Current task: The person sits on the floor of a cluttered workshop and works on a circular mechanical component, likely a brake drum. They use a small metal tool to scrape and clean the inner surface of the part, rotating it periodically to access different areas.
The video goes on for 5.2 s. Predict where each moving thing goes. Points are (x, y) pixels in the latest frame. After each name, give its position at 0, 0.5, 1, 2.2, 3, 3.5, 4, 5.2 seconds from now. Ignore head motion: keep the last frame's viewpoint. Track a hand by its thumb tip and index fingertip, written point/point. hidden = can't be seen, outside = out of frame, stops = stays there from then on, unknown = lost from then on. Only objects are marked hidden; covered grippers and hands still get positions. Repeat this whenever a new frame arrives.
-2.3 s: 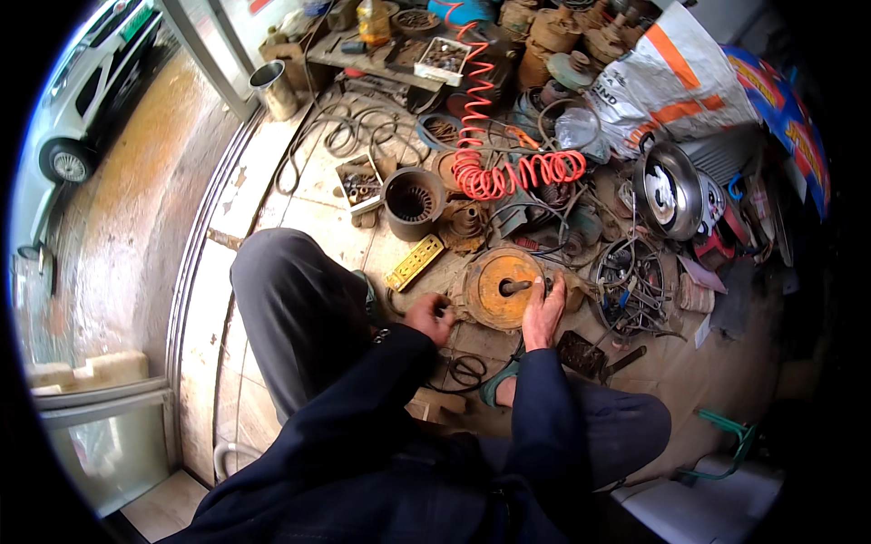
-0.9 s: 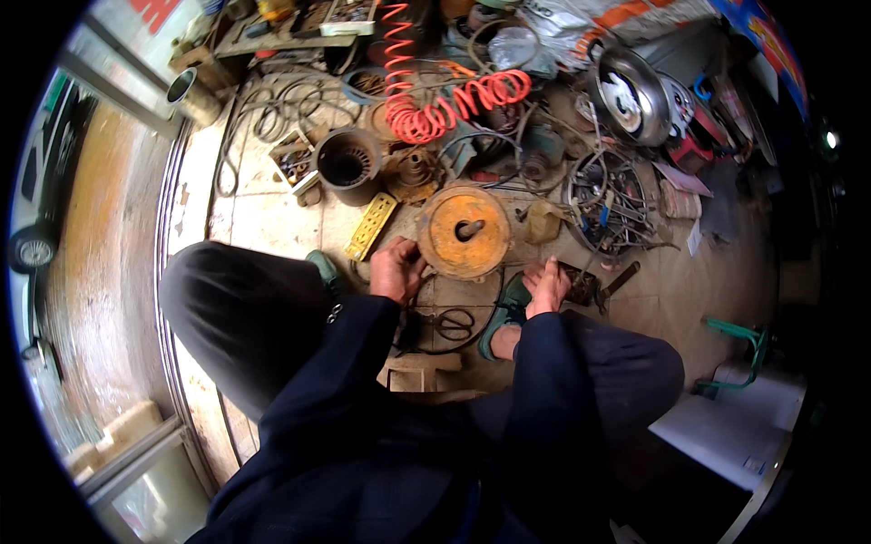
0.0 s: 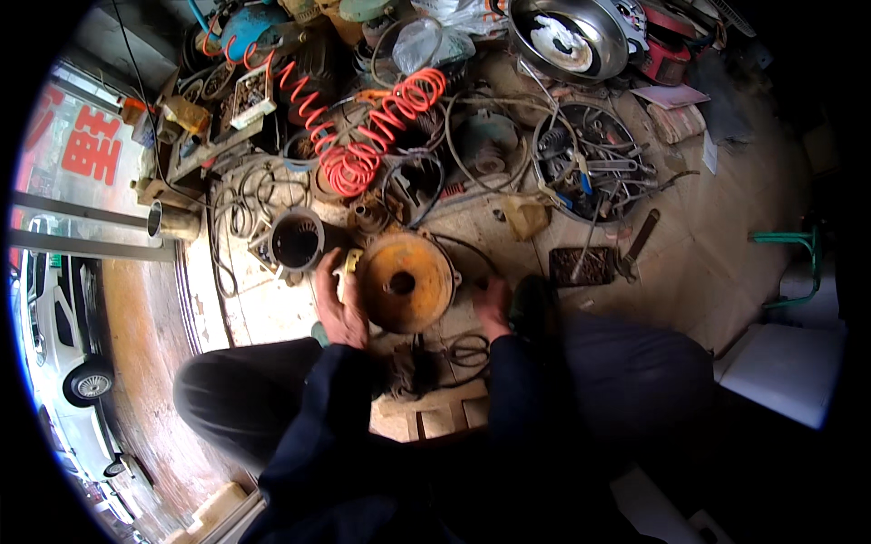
small metal ring wrench: hidden hidden (464, 259) (463, 321) hidden hidden (432, 329) (424, 328)
left hand: (347, 273)/(337, 253) (375, 282)/(359, 254) (367, 272)/(356, 244) (398, 258)/(362, 230) stops
right hand: (475, 287)/(479, 282) (449, 278)/(453, 278) (454, 284)/(459, 286) (461, 322)/(472, 326) (449, 309)/(456, 308) (450, 298)/(464, 294) (426, 324)/(420, 337) (422, 326)/(415, 336)

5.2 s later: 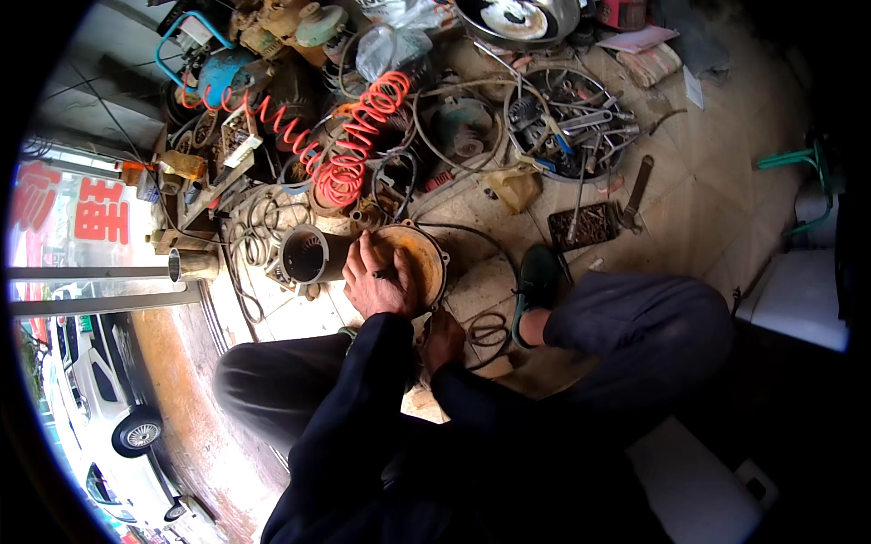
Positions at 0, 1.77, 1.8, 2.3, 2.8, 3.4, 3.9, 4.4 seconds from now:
pump motor with rusty orange round end plate: (406, 268) (406, 267) (405, 267) (415, 269) (412, 260) (404, 287) stops
small metal ring wrench: (440, 311) (459, 282) (458, 282) (463, 316) (468, 296) (476, 296) (459, 265) (466, 288)
left hand: (399, 250)/(362, 230) (397, 251)/(361, 230) (396, 251)/(361, 230) (408, 254)/(378, 228) (409, 246)/(380, 219) (409, 289)/(414, 240) (405, 267)/(373, 239) (402, 269)/(373, 239)
right hand: (437, 309)/(432, 320) (449, 287)/(468, 292) (450, 286)/(468, 290) (458, 309)/(468, 330) (464, 296)/(457, 314) (474, 294)/(484, 303) (455, 285)/(472, 292) (455, 300)/(465, 314)

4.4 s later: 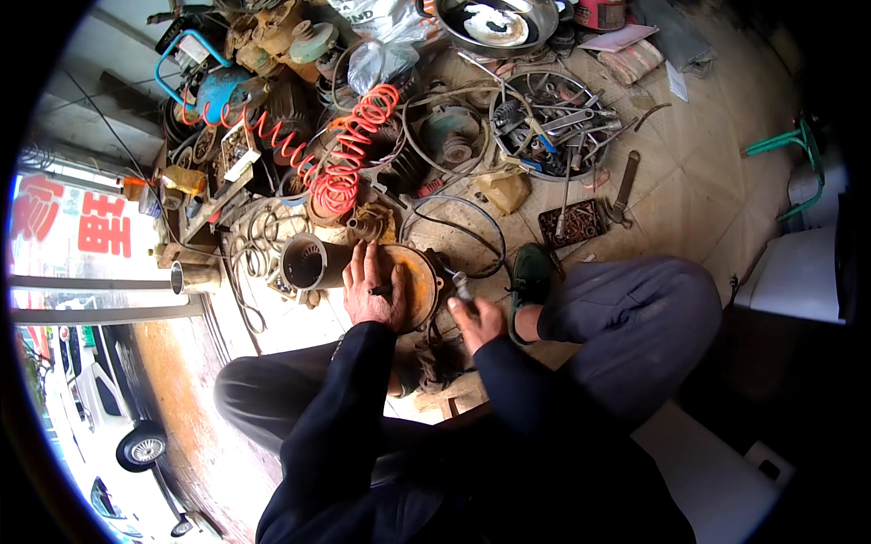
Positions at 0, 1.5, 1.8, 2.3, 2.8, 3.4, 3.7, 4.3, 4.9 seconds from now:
small metal ring wrench: (463, 288) (455, 294) (470, 296) (464, 268) (455, 310) (461, 270) (453, 301) (467, 278) (460, 261)
right hand: (452, 300)/(463, 314) (457, 298)/(449, 283) (468, 302)/(474, 297) (456, 289)/(470, 293) (440, 313)/(442, 318) (448, 297)/(467, 299) (441, 304)/(455, 315) (458, 292)/(476, 302) (458, 288)/(474, 288)

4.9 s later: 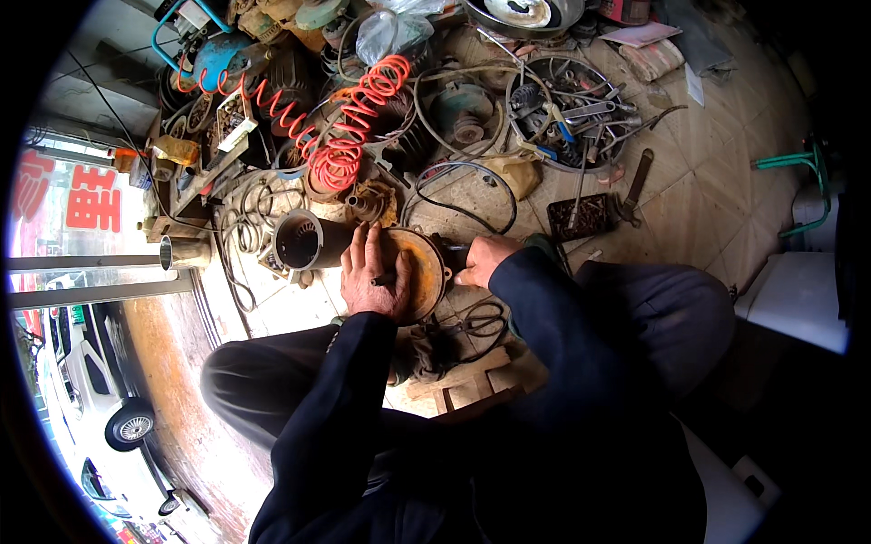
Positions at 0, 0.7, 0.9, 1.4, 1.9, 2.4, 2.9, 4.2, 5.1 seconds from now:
small metal ring wrench: (463, 249) (449, 301) (467, 284) (463, 250) (447, 304) (465, 261) hidden (451, 294) (468, 270)
right hand: (459, 278)/(476, 278) (446, 295)/(446, 309) (462, 284)/(481, 302) (461, 278)/(485, 280) (445, 301)/(439, 317) (454, 286)/(477, 293) (432, 305)/(433, 311) (444, 295)/(447, 305) (456, 288)/(476, 298)

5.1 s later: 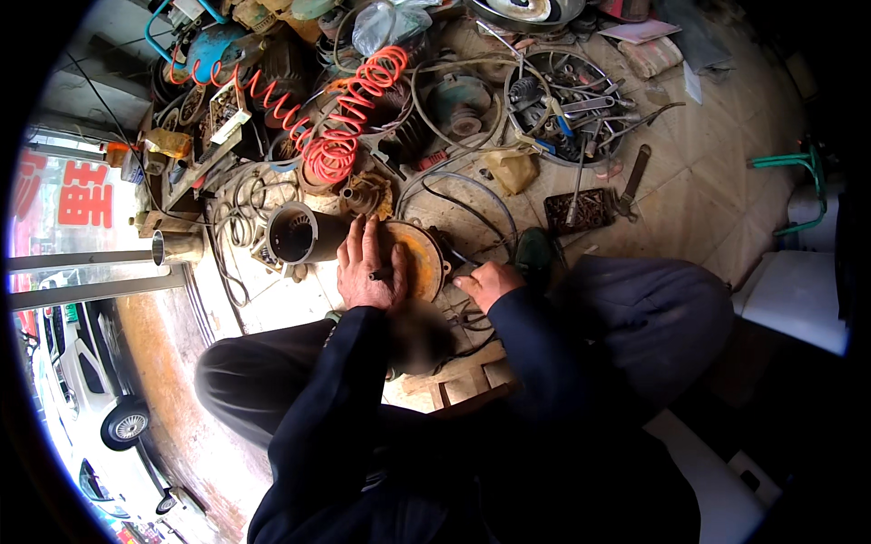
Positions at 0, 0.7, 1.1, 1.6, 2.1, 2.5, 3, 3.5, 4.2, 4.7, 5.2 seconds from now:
small metal ring wrench: (468, 262) (470, 279) (468, 263) (468, 256) (462, 288) (456, 286) hidden hidden (462, 305) (432, 211) (486, 271)
right hand: (456, 281)/(476, 292) (466, 276)/(477, 299) (458, 284)/(481, 296) (457, 280)/(479, 297) (459, 284)/(468, 304) (454, 284)/(453, 303) (453, 285)/(459, 294) (462, 290)/(460, 279) (448, 308)/(464, 326) (419, 226)/(448, 227) (469, 278)/(477, 288)

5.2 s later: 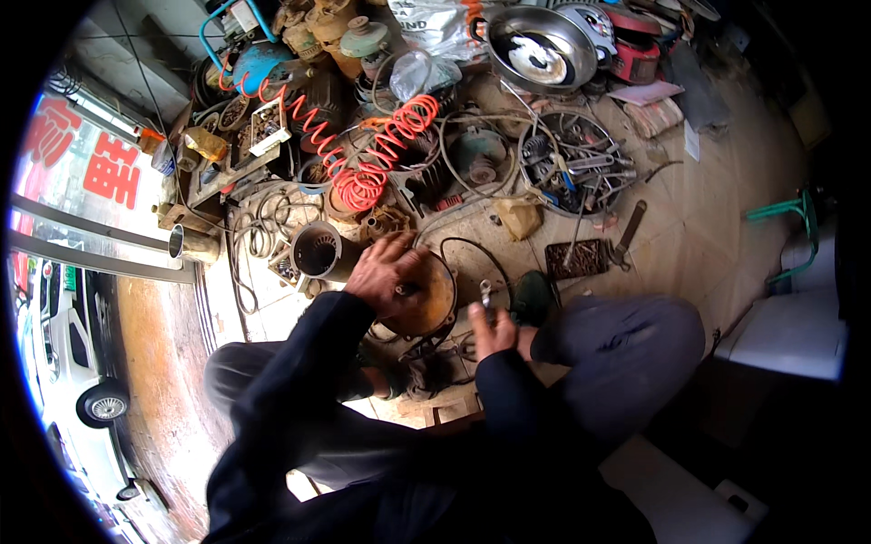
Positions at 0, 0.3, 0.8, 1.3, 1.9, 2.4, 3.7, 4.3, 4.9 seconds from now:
small metal ring wrench: (487, 302) (475, 309) (459, 319) (443, 328) hidden hidden hidden (464, 329) (466, 309)
left hand: (417, 296)/(425, 243) (420, 274)/(385, 244) (411, 277)/(383, 249) (413, 277)/(387, 248) stops
right hand: (472, 306)/(477, 317) (475, 309)/(490, 321) (454, 308)/(470, 314) (442, 320)/(442, 334) (458, 307)/(473, 309) (462, 302)/(481, 298) (462, 308)/(484, 311) (460, 320)/(466, 343) (463, 303)/(486, 309)

